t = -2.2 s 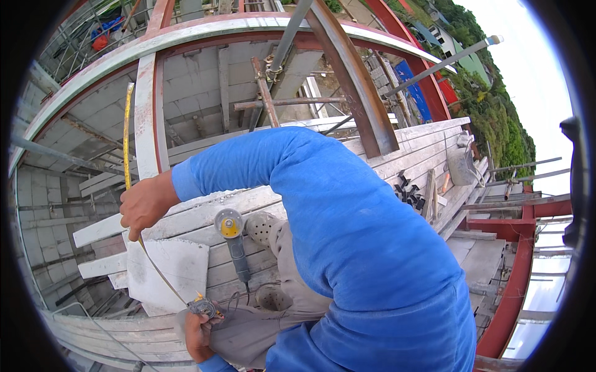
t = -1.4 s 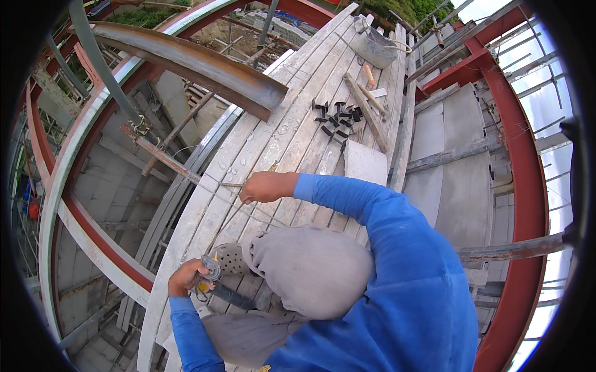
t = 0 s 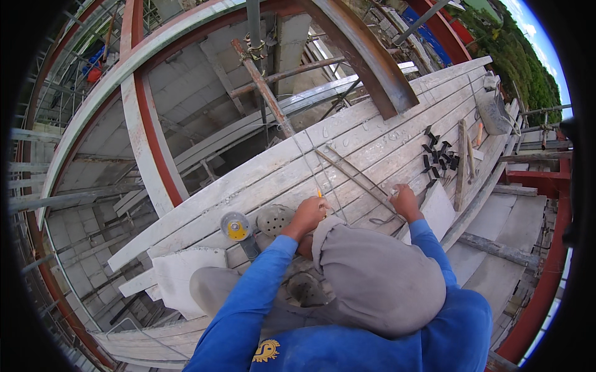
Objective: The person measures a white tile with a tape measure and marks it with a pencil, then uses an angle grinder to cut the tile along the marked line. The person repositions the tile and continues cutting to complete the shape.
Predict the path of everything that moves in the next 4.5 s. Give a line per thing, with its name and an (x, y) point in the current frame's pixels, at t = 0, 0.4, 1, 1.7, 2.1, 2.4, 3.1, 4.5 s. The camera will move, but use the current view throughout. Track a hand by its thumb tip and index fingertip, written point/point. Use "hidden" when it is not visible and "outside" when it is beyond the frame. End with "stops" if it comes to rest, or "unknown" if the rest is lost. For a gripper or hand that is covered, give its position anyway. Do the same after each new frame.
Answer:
white tile slab: (184, 279) (184, 279) (184, 279) (197, 280) (196, 276) (193, 271) (192, 277) (192, 277)
angle grinder: (245, 240) (245, 240) (245, 240) (245, 240) (257, 214) (227, 227) (174, 352) (144, 317)
tape measure: (394, 193) (405, 200) hidden hidden hidden hidden hidden hidden
yellow-orange pencil: (319, 194) (342, 197) (183, 243) hidden hidden hidden hidden hidden
left hand: (329, 210)/(332, 207) (342, 212)/(344, 209) (191, 241)/(193, 243) (211, 298)/(216, 302) (213, 295)/(219, 299) (210, 290)/(218, 291) (157, 361)/(165, 350) (145, 350)/(134, 315)
right hand: (389, 200)/(393, 188) (346, 200)/(340, 199) (339, 200)/(342, 200) (268, 245)/(282, 230) (274, 235)/(280, 228) (242, 244)/(244, 231) (200, 352)/(185, 342) (175, 326)/(157, 307)

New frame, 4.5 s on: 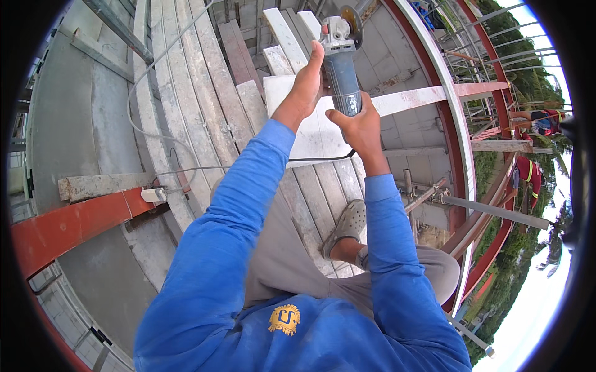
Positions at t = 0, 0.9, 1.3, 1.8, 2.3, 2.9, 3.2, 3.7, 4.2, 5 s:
angle grinder: (342, 70) (332, 151) (308, 150) (315, 107) (302, 84) stops
left hand: (310, 41)/(342, 55) (319, 127)/(327, 151) (299, 127)/(304, 148) (282, 133)/(265, 126) (275, 146)/(262, 138) stops
right hand: (332, 112)/(351, 98) (322, 187)/(333, 176) (299, 181)/(310, 172) (305, 135)/(316, 129) (296, 110)/(308, 107) stops

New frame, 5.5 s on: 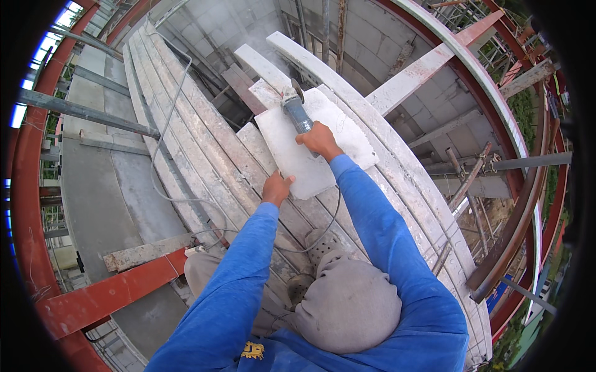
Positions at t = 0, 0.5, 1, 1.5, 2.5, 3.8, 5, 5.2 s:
angle grinder: (296, 112) (295, 112) (297, 114) (297, 116) (299, 119) (303, 122) (302, 128) (304, 128)
right hand: (298, 140)/(313, 133) (299, 141)/(313, 134) (300, 143)/(314, 136) (301, 145)/(315, 138) (303, 148)/(316, 140) (306, 153)/(320, 144) (307, 158)/(320, 150) (309, 157)/(322, 148)

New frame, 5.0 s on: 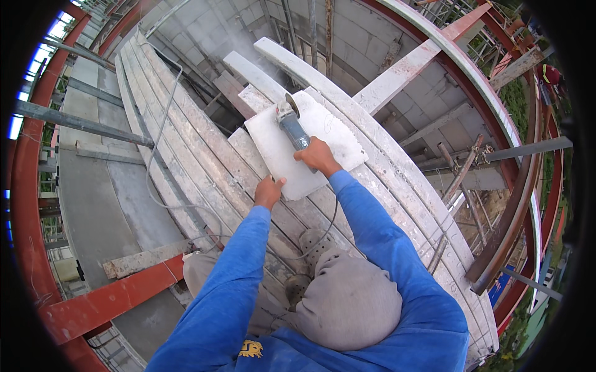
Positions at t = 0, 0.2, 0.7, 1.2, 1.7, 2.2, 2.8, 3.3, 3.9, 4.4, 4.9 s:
angle grinder: (292, 127) (294, 127) (294, 126) (293, 129) (296, 132) (296, 132) (297, 134) (300, 138) stops
right hand: (298, 156)/(311, 147) (299, 155)/(313, 146) (299, 155)/(313, 146) (300, 157)/(314, 148) (303, 161)/(316, 151) (303, 162)/(316, 152) (304, 164)/(316, 154) (306, 168)/(319, 157) stops

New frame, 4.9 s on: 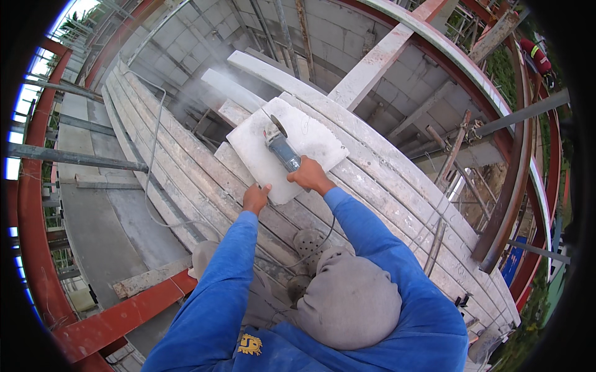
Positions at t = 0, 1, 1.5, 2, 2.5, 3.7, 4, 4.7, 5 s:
angle grinder: (280, 149) (286, 152) (286, 152) (284, 154) (286, 155) (323, 166) (311, 168) (292, 161) (291, 161)
left hand: (270, 185)/(256, 184) (279, 174)/(270, 183) (288, 151)/(292, 158) (288, 153)/(291, 159) (289, 156)/(291, 161) (216, 345)/(243, 344) (284, 178)/(285, 181) (300, 164)/(294, 166) (298, 161)/(295, 165)
right hand: (292, 178)/(305, 165) (296, 182)/(308, 168) (295, 184)/(307, 171) (293, 186)/(307, 173) (294, 187)/(306, 172) (325, 202)/(334, 187) (318, 201)/(329, 187) (303, 194)/(315, 180) (302, 193)/(313, 179)

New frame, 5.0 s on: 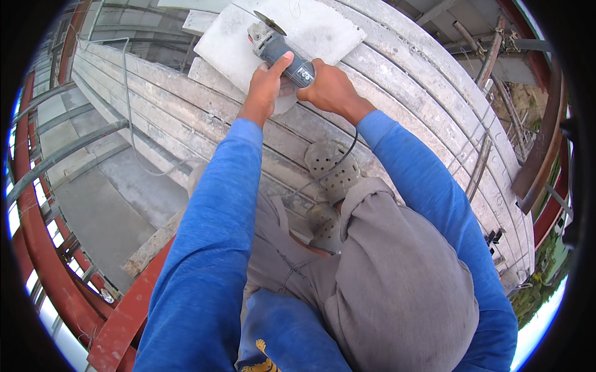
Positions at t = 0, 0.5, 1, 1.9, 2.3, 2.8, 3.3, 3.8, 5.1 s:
angle grinder: (280, 55) (278, 51) (279, 52) (283, 55) (285, 58) (287, 61) (289, 60) (291, 63) (299, 67)
left hand: (290, 52)/(288, 60) (288, 49)/(287, 57) (287, 48)/(287, 58) (291, 52)/(291, 60) (295, 54)/(295, 62) (298, 57)/(298, 64) (300, 58)/(299, 65) (302, 60)/(301, 67) (309, 66)/(308, 72)

